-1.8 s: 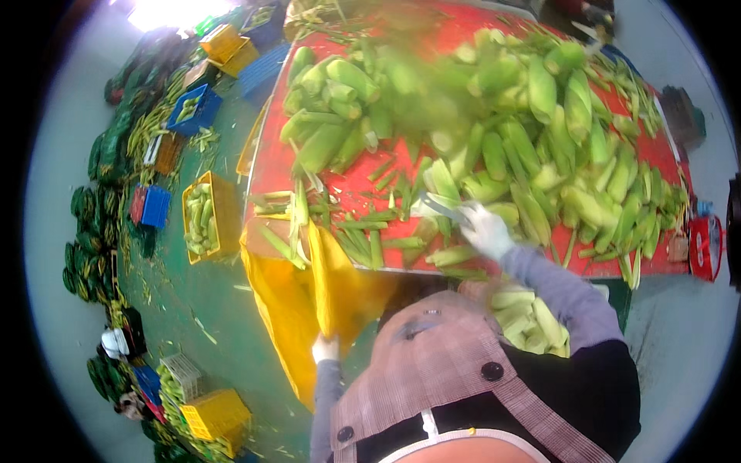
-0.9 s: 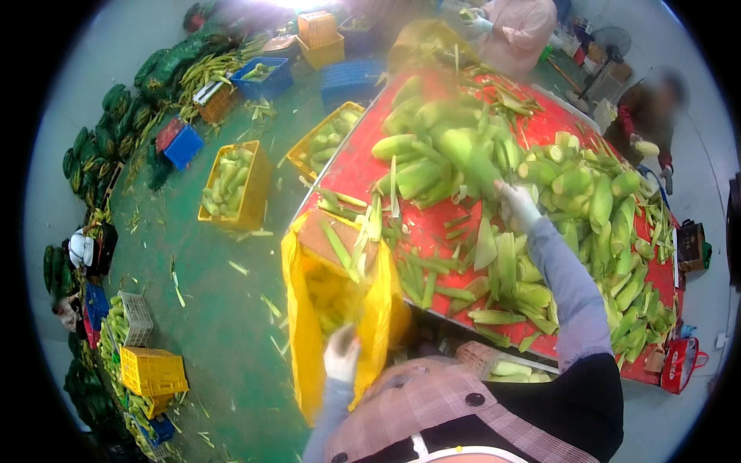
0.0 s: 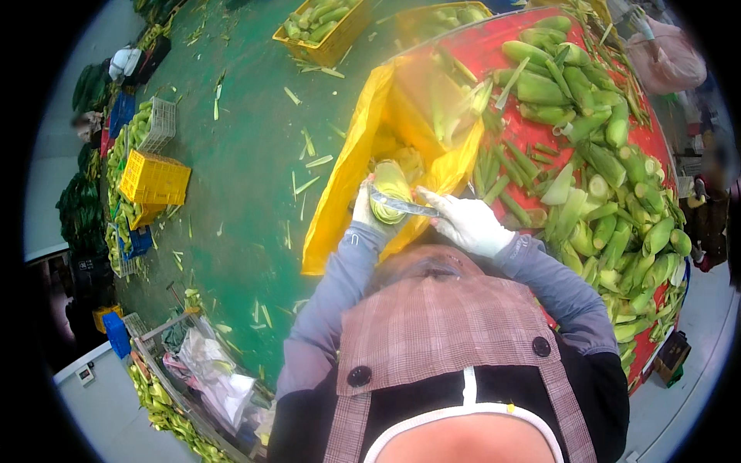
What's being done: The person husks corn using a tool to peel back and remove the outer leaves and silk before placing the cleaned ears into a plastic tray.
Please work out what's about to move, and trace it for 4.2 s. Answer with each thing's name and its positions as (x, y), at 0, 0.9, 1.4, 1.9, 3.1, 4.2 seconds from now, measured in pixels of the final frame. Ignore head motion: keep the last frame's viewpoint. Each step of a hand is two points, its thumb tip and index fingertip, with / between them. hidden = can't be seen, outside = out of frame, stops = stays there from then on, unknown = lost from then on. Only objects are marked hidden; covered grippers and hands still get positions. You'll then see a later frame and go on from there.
small metal knife: (406, 206) (375, 207) (380, 212) (386, 217) (496, 104) (434, 186)
large ear of corn: (390, 192) (376, 208) (376, 223) (379, 185) (389, 198) (413, 207)
left hand: (366, 176)/(395, 176) (349, 186)/(376, 183) (350, 210)/(383, 206) (346, 176)/(385, 169) (375, 187)/(398, 180) (399, 203)/(392, 188)
right hand: (436, 221)/(425, 188) (412, 218)/(391, 194) (462, 134)/(459, 120) (416, 227)/(410, 184) (485, 110)/(481, 98) (412, 212)/(423, 189)

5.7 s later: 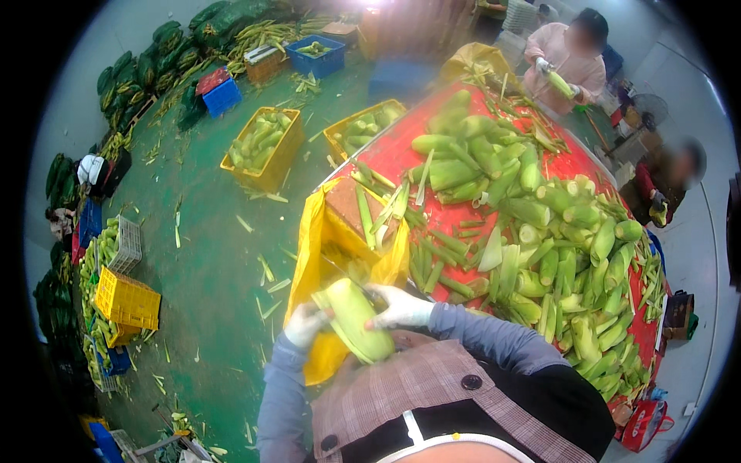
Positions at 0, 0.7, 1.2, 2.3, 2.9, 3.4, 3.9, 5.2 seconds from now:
small metal knife: (357, 285) (363, 275) (402, 223) (381, 245) (378, 253) (376, 261) (367, 239) (384, 232)
large ear of corn: (355, 319) (342, 287) (335, 287) (359, 276) (363, 288) (365, 291) (358, 286) (368, 286)
left hand: (329, 313)/(337, 301) (324, 297)/(318, 286) (318, 297)/(323, 287) (363, 279)/(354, 257) (367, 297)/(357, 271) (356, 303)/(347, 289) (338, 273)/(339, 267) (349, 277)/(345, 277)
right hand: (365, 328)/(359, 296) (347, 295)/(353, 264) (381, 244)/(381, 241) (359, 267)/(368, 239) (364, 287)/(366, 255) (361, 296)/(365, 265) (358, 278)/(361, 259) (375, 262)/(369, 261)

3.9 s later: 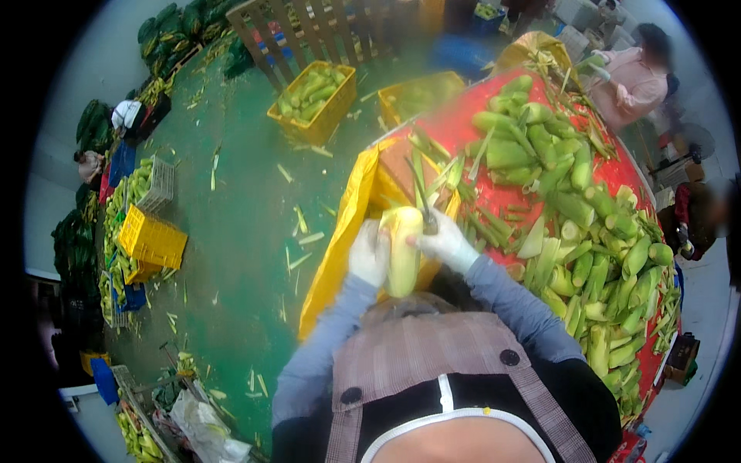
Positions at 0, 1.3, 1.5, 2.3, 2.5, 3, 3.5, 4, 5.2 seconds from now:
small metal knife: (423, 203) (439, 199) (436, 196) (429, 198) (455, 187) (444, 195) (430, 203) (446, 200) (401, 254)
large ear of corn: (404, 249) (414, 250) (411, 251) (406, 229) (421, 214) (421, 211) (411, 220) (412, 226) (387, 270)
left hand: (386, 232)/(387, 227) (398, 238)/(393, 237) (397, 238)/(395, 232) (381, 228)/(381, 218) (353, 243)/(355, 233) (399, 241)/(374, 208) (415, 249)/(404, 218) (411, 266)/(407, 245) (397, 267)/(395, 248)
right hand: (407, 240)/(412, 222) (426, 227)/(419, 225) (423, 230)/(417, 228) (407, 223)/(414, 197) (427, 209)/(439, 188) (412, 221)/(432, 189) (412, 224)/(414, 205) (412, 235)/(416, 197) (420, 266)/(419, 255)

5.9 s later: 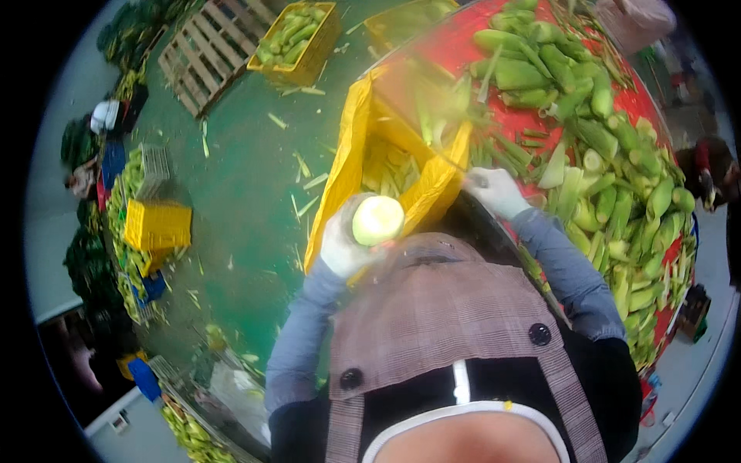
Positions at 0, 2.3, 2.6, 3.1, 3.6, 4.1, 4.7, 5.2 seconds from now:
small metal knife: (457, 169) (541, 326) (581, 166) (586, 114) (596, 95) (428, 151) (393, 184) (409, 201)
ear of corn: hidden hidden hidden (595, 93) (572, 117) (383, 178) (393, 188) (399, 193)
yellow sack: (388, 168) (371, 168) (363, 175) (385, 182) (379, 172) stops
left hand: (396, 248)/(381, 203) (355, 228)/(349, 209) (384, 244)/(375, 237) (382, 254)/(377, 244) (440, 199)/(426, 163) (360, 170)/(384, 161) (363, 176)/(392, 167) (371, 182)/(395, 171)
right hand: (458, 184)/(462, 181) (525, 332)/(535, 332) (579, 190)/(589, 181) (601, 125)/(599, 116) (586, 127)/(598, 96) (451, 179)/(446, 149) (420, 208)/(406, 179) (438, 216)/(427, 183)

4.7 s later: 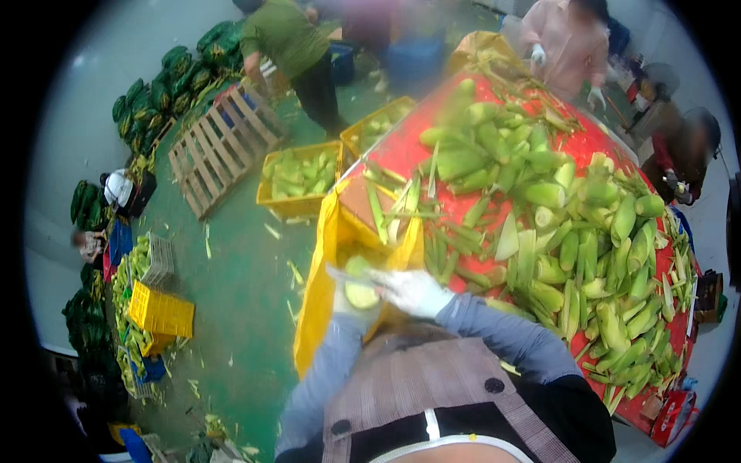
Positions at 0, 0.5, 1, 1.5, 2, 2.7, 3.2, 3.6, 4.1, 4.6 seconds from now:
small metal knife: (353, 278) (370, 291) (352, 279) (352, 290) (376, 250) (405, 202) (372, 281) (367, 297) (361, 291) (378, 275)
ear of corn: (360, 284) (368, 288) (359, 303) (343, 298) (351, 290) (350, 311) (363, 297) (372, 317) (363, 317) (363, 310)
left hand: (335, 275)/(357, 266) (342, 281)/(363, 270) (338, 294)/(360, 282) (316, 299)/(341, 284) (324, 290)/(344, 274) (336, 312)/(359, 302) (355, 294)/(361, 287) (364, 316)/(362, 305) (354, 321)/(356, 309) (366, 309)/(359, 292)
right hand: (376, 295)/(364, 273) (395, 301)/(383, 275) (385, 282)/(378, 267) (373, 298)/(362, 270) (366, 292)/(359, 277) (411, 222)/(410, 208) (364, 302)/(371, 295) (379, 317)/(388, 312) (374, 314)/(381, 304) (379, 302)/(375, 294)

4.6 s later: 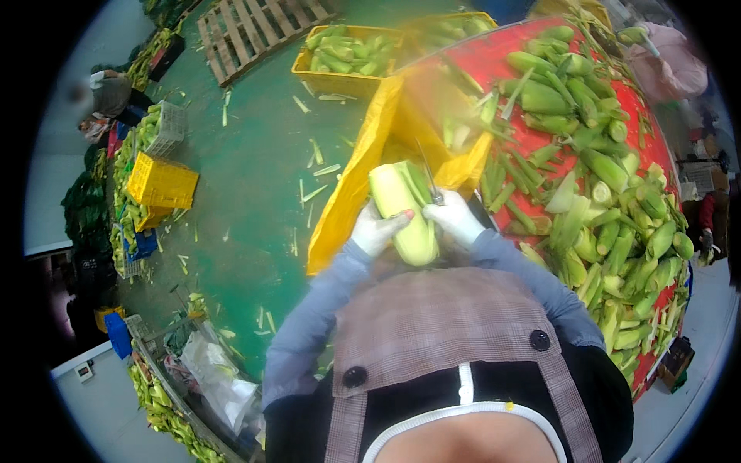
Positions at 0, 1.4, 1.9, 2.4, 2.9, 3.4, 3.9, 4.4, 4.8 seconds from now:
small metal knife: (431, 178) (409, 116) (389, 134) (409, 148) (462, 136) (383, 145) (435, 192) (479, 237) (507, 268)
ear of corn: (404, 213) (336, 173) (376, 181) (379, 177) (341, 165) (348, 157) (495, 158) (523, 268) (480, 202)
left hand: (412, 214)/(404, 191) (306, 159)/(317, 151) (343, 160)/(368, 150) (350, 159)/(362, 141) (315, 164)/(316, 154) (368, 172)/(336, 144) (441, 190)/(442, 200) (488, 277)/(526, 243) (475, 225)/(491, 189)
right hand: (425, 209)/(419, 198) (407, 146)/(420, 129) (386, 169)/(396, 166) (392, 156)/(397, 154) (453, 117)/(452, 119) (381, 180)/(387, 134) (521, 164)/(497, 165) (532, 286)/(511, 264) (477, 277)/(490, 267)

